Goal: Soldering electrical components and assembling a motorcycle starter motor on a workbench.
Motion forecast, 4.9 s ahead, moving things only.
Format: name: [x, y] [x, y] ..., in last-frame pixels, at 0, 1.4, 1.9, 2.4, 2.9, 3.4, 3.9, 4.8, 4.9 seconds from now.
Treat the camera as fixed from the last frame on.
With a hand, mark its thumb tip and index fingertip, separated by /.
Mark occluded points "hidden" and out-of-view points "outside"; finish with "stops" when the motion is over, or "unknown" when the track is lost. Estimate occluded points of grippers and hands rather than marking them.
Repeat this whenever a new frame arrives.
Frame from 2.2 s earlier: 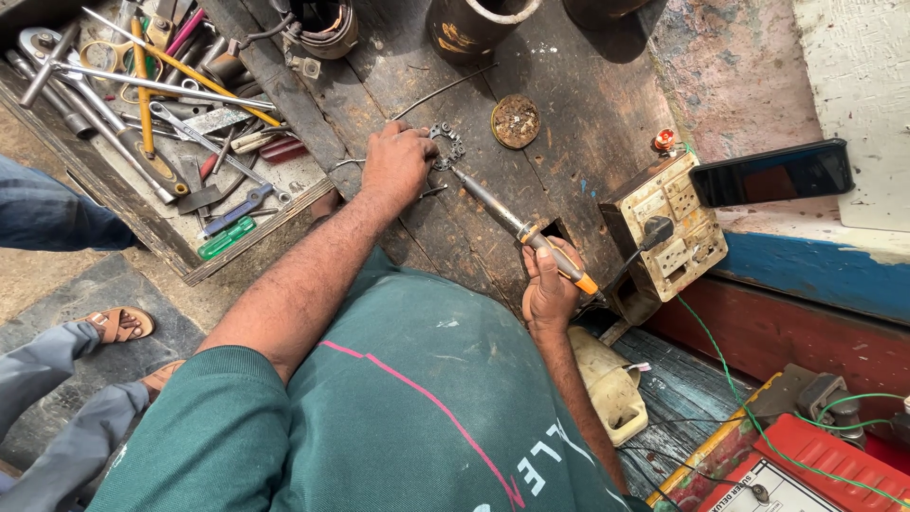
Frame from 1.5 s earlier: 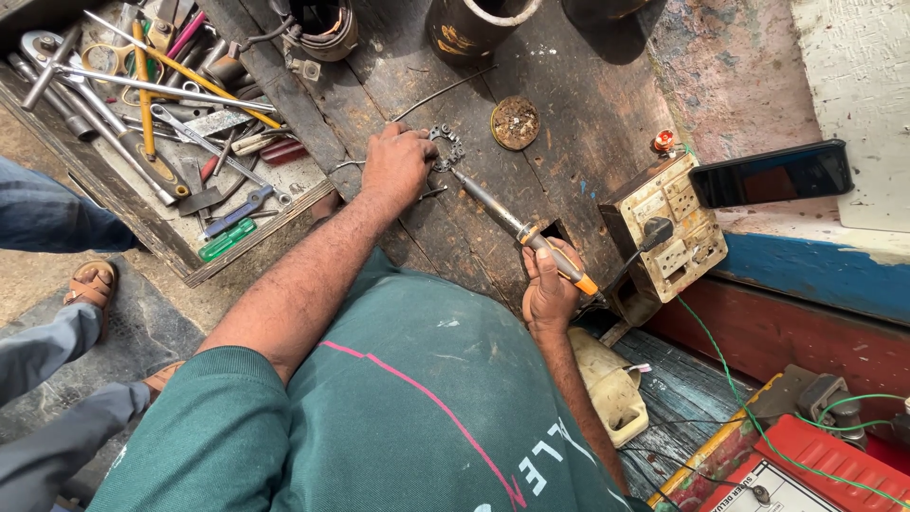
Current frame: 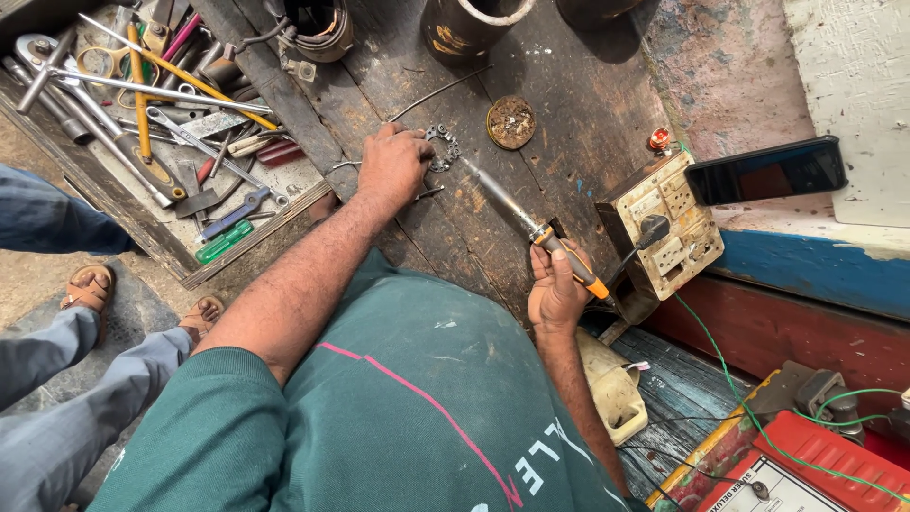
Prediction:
soldering iron with orange and grey handle: [540, 235] [683, 50] [673, 32] outside stops
small metal brush holder ring: [441, 148] [455, 168] [455, 168] [455, 168] [455, 168] [455, 168] [433, 161] [368, 85] [376, 55]
bent piece of solder wire: [346, 164] [346, 164] [346, 164] [346, 164] [346, 164] [346, 164] [346, 164] [346, 164] [386, 183]
small metal bolt: [431, 192] [431, 192] [431, 192] [431, 192] [430, 207] [401, 135] [373, 63] stops
right hand: [560, 255]/[568, 241] [694, 72]/[677, 64] [692, 41]/[666, 47] [704, 38]/[662, 43] [498, 256]/[499, 239] [516, 291]/[514, 279] [511, 287]/[512, 274] [425, 213]/[433, 205] [404, 203]/[413, 191]

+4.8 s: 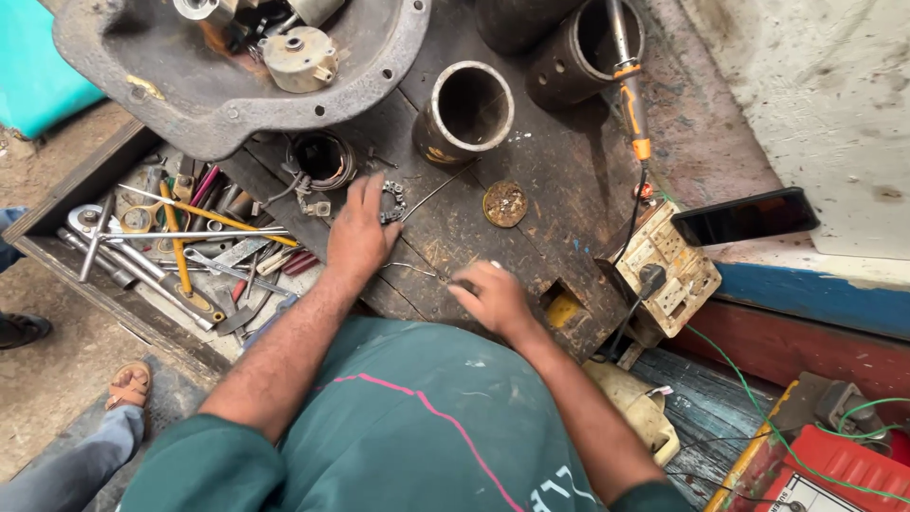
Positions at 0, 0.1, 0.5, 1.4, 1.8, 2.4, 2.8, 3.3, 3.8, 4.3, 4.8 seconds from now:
small metal brush holder ring: [390, 202] [387, 175] stops
round tin of soldering flux: [505, 203] [505, 203] [505, 203] [546, 142] [532, 100] stops
short steel cylinder sleeve with yellow marks: [465, 114] [465, 114] [465, 114] [465, 114] [465, 114] [475, 123] [543, 191] [586, 162] stops
long thin metal rod: [428, 196] [428, 196] [428, 196] [428, 196] [428, 196] [440, 227] [447, 248] [457, 273] hidden hidden hidden
bent piece of solder wire: [409, 266] [411, 261] [476, 212] [553, 154] [551, 135] [551, 135] hidden hidden hidden hidden hidden
cast metal starter drive housing: [210, 14] [210, 14] [210, 14] [210, 14] [210, 14] [210, 14] [210, 14] [210, 14] [210, 14] outside outside
left hand: [397, 230]/[378, 179] [395, 246]/[382, 214] [404, 260]/[403, 252] [536, 158]/[543, 137] [492, 200]/[496, 174] [460, 132]/[427, 92] [526, 192]/[506, 156] [368, 213]/[370, 210] [266, 225]/[249, 220] [262, 24]/outside [236, 3]/outside
right hand: [453, 288]/[458, 279] [431, 282]/[436, 269] [444, 270]/[449, 263] [555, 269]/[562, 262] [508, 217]/[508, 205] [485, 234]/[489, 230] [571, 357]/[570, 349] [492, 301]/[490, 294] [370, 231]/[366, 210] [505, 230]/[504, 221] [510, 223]/[512, 213]

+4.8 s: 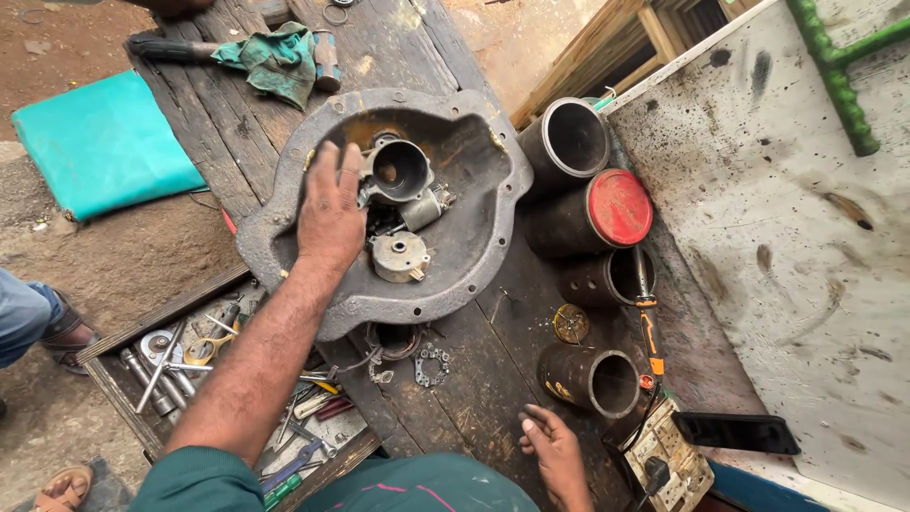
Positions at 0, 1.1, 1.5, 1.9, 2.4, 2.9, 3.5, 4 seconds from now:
round metal starter motor end cover: [400, 256] [470, 297] [495, 330] [531, 388] [546, 450] [539, 460] [529, 462] [531, 461]
left hand: [356, 205]/[356, 155] [432, 262]/[485, 276] [460, 295]/[514, 305] [514, 434]/[526, 330] [518, 482]/[559, 434] outside/[544, 433] outside/[527, 399] outside/[537, 426]
right hand: [527, 422]/[526, 408] [530, 438]/[530, 419] [528, 437]/[528, 418] [520, 460]/[520, 435] [541, 490]/[572, 442] [548, 501]/[573, 452] [559, 493]/[554, 448] [553, 490]/[562, 447]

